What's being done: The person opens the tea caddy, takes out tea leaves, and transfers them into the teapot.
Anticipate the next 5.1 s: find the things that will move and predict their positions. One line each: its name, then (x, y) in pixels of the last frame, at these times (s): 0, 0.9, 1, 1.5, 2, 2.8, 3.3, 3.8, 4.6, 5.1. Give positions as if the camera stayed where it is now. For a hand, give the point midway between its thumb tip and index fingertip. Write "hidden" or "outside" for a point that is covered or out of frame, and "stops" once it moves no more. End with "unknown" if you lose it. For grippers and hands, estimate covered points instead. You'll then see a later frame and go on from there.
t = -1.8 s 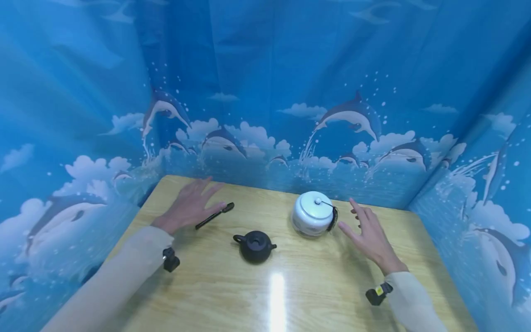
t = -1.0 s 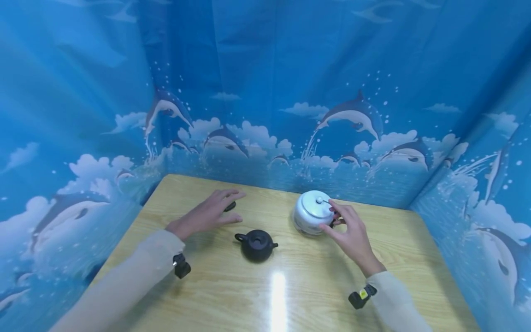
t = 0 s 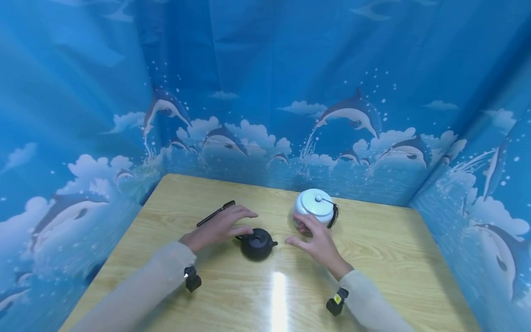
small black teapot lid: (258, 238) (258, 238) (258, 238) (258, 238) (259, 238) (260, 239) (264, 254) (268, 270) (265, 280) (265, 281)
left hand: (254, 224) (259, 237) stops
right hand: (289, 228) (269, 238) (267, 238) (264, 241) stops

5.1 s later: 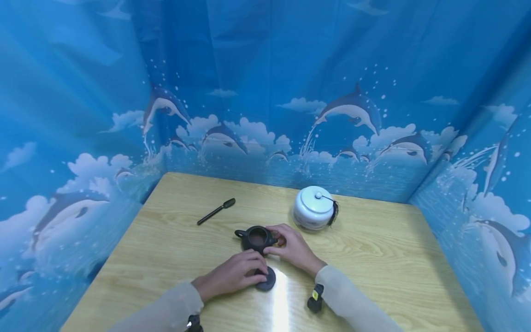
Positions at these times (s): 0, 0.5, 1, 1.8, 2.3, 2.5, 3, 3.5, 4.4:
left hand: (266, 279) (267, 267) (274, 239) (293, 202) (302, 191) (306, 190) (317, 193) (322, 195) (321, 195)
right hand: (264, 239) (271, 232) (285, 216) (316, 194) (324, 194) (324, 196) stops

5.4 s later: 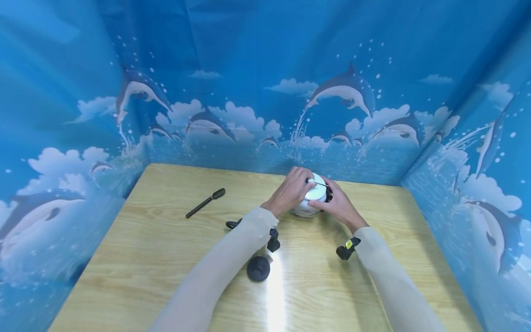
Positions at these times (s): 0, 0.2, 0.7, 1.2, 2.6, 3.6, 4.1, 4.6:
white tea caddy lid with tassel: (313, 186) (313, 186) (312, 186) (312, 186) (313, 185) (313, 183) (321, 189) (322, 211)
left hand: (313, 182) (313, 182) (316, 183) (318, 184) (315, 182) (317, 181) (323, 188) (325, 210)

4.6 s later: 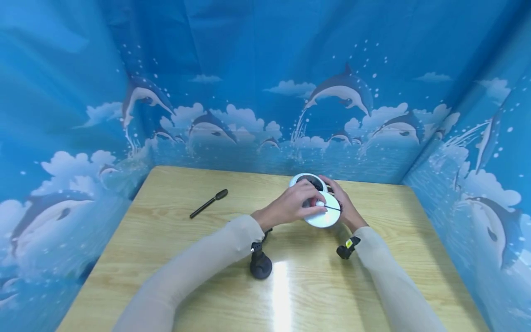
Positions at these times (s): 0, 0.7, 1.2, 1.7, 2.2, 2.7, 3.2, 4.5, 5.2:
white tea caddy lid with tassel: (322, 209) (321, 241) (321, 247) (319, 251) stops
left hand: (324, 208) (324, 241) (324, 247) (323, 252) (322, 250) (312, 230) (266, 198) (199, 204) (198, 209)

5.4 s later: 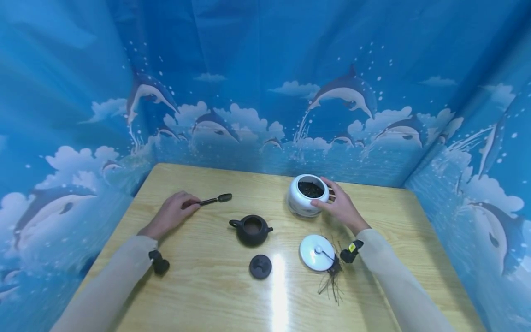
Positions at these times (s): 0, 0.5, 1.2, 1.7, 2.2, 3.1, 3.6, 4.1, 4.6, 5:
dark long-handled tea scoop: (211, 201) (209, 195) (224, 178) (253, 169) (282, 165) (298, 178) (299, 181) stops
left hand: (199, 204) (198, 193) (216, 175) (243, 165) (273, 161) (295, 177) (300, 183) (299, 184) (298, 185) (291, 177)

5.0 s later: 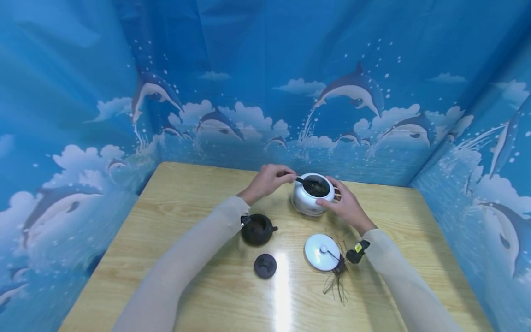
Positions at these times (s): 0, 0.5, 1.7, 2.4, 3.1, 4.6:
dark long-handled tea scoop: (303, 182) (299, 180) (264, 177) (241, 203) (240, 210) (275, 174)
left hand: (296, 176) (288, 174) (249, 172) (226, 194) (229, 205) (261, 171)

